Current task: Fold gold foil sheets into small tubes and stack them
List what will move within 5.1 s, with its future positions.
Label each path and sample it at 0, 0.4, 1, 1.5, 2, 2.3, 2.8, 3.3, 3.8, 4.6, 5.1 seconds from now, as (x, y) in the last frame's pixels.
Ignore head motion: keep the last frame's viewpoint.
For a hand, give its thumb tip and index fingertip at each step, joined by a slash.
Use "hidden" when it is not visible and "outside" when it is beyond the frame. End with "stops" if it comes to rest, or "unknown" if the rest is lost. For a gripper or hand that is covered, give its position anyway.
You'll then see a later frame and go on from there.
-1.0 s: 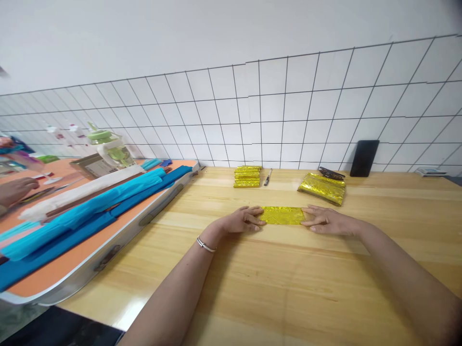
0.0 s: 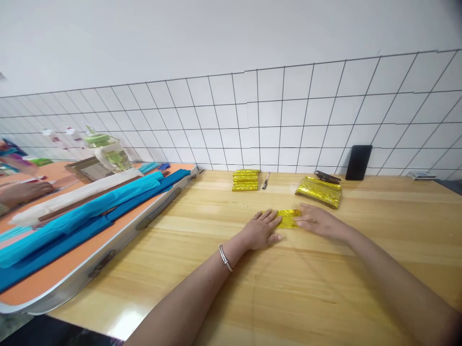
left hand: (283, 239)/(284, 218) (282, 239)/(283, 217) (271, 227)/(274, 215) (268, 222)/(271, 211) (266, 224)/(267, 209) (266, 224)/(267, 209) unknown

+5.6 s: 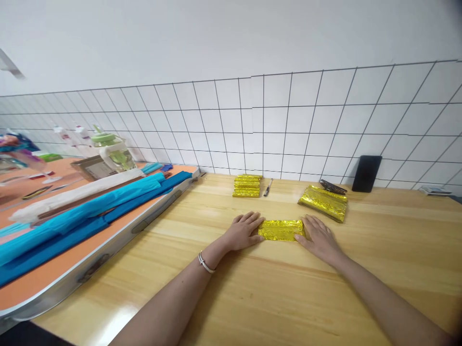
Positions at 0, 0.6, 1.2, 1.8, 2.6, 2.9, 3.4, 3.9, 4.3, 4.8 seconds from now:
gold foil sheet with tan paper backing: (281, 230) (284, 232) (288, 212) (287, 226) (288, 241) (290, 238) (292, 228) (284, 220) stops
right hand: (299, 236)/(302, 218) (305, 230)/(305, 231) (313, 218)/(306, 216) (314, 245)/(307, 244) (317, 251)/(311, 249) (317, 242)/(317, 245) (312, 225)/(314, 220) (301, 229)/(292, 225) (299, 223)/(294, 222) (305, 228)/(297, 227)

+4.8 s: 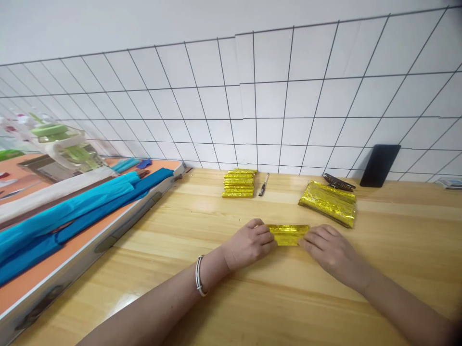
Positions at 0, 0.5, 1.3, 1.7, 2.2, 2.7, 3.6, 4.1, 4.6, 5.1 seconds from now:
gold foil sheet with tan paper backing: (287, 235) (284, 238) (283, 238) (287, 239) (286, 238) (287, 238) (287, 240) (288, 246) (290, 253) (288, 246)
left hand: (272, 246)/(279, 246) (272, 281)/(280, 251) (260, 266)/(267, 249) (266, 245)/(262, 245) (265, 247)/(269, 221) (264, 246)/(270, 223) (266, 248)/(268, 242) (259, 249)/(270, 246) (265, 261)/(267, 262) (266, 248)/(260, 254)
right hand: (310, 245)/(300, 243) (305, 267)/(295, 251) (317, 274)/(305, 251) (316, 240)/(311, 234) (310, 235)/(306, 233) (309, 232)/(310, 232) (321, 257)/(313, 255) (327, 265)/(314, 265) (319, 268)/(318, 273) (313, 255)/(322, 266)

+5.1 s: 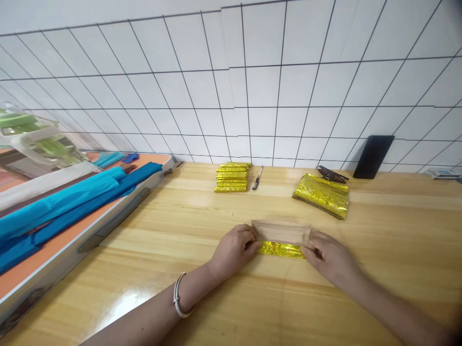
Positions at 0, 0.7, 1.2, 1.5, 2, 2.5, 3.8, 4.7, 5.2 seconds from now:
left hand: (259, 242)/(252, 248) (257, 238)/(251, 244) (259, 248)/(261, 247) (259, 262)/(267, 254) (265, 275)/(270, 256) (264, 277)/(271, 256) (264, 275)/(274, 256) (263, 275)/(277, 253) (279, 290)/(277, 253)
right hand: (306, 248)/(314, 258) (303, 242)/(313, 251) (301, 241)/(313, 251) (301, 242)/(313, 252) (301, 241)/(313, 252) (300, 240)/(315, 251) (305, 245)/(315, 249) stops

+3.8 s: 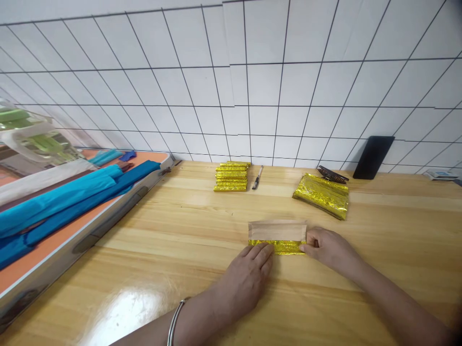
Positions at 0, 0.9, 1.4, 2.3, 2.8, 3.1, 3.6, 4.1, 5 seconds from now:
left hand: (264, 275)/(274, 257) (263, 276)/(278, 253) (280, 291)/(278, 253) (282, 291)/(285, 256) (284, 293)/(289, 259) (292, 298)/(290, 267) (311, 313)/(307, 272) (312, 317)/(307, 271) (278, 314)/(281, 265)
right hand: (305, 246)/(316, 250) (304, 245)/(314, 250) (305, 246)/(315, 250) (306, 250)/(300, 240) (306, 252)/(301, 243) (306, 253)/(301, 243) (309, 257)/(303, 244) (302, 255)/(300, 235) (310, 274)/(291, 259)

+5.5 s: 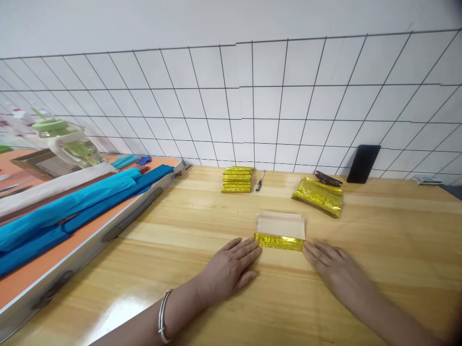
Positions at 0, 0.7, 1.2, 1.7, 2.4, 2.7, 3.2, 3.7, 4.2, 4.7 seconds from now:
gold foil sheet with tan paper backing: (280, 232) (280, 230) (279, 229) (280, 230) (281, 231) (285, 242) (293, 242) (289, 249) (279, 246) (278, 247)
left hand: (254, 274)/(264, 250) (266, 267)/(268, 250) (261, 264)/(263, 249) (256, 258)/(258, 252) (255, 258)/(262, 249) (256, 252)/(259, 245) (279, 249)/(270, 235) (278, 232)/(286, 223) (280, 230)/(282, 233) (277, 237)/(287, 230)
right hand: (328, 264)/(304, 251) (294, 256)/(280, 249) (306, 257)/(291, 251) (328, 263)/(305, 253) (331, 261)/(310, 253) (321, 294)/(300, 285) (337, 255)/(323, 240) (321, 257)/(302, 253) (286, 264)/(280, 268) (290, 248)/(284, 226)

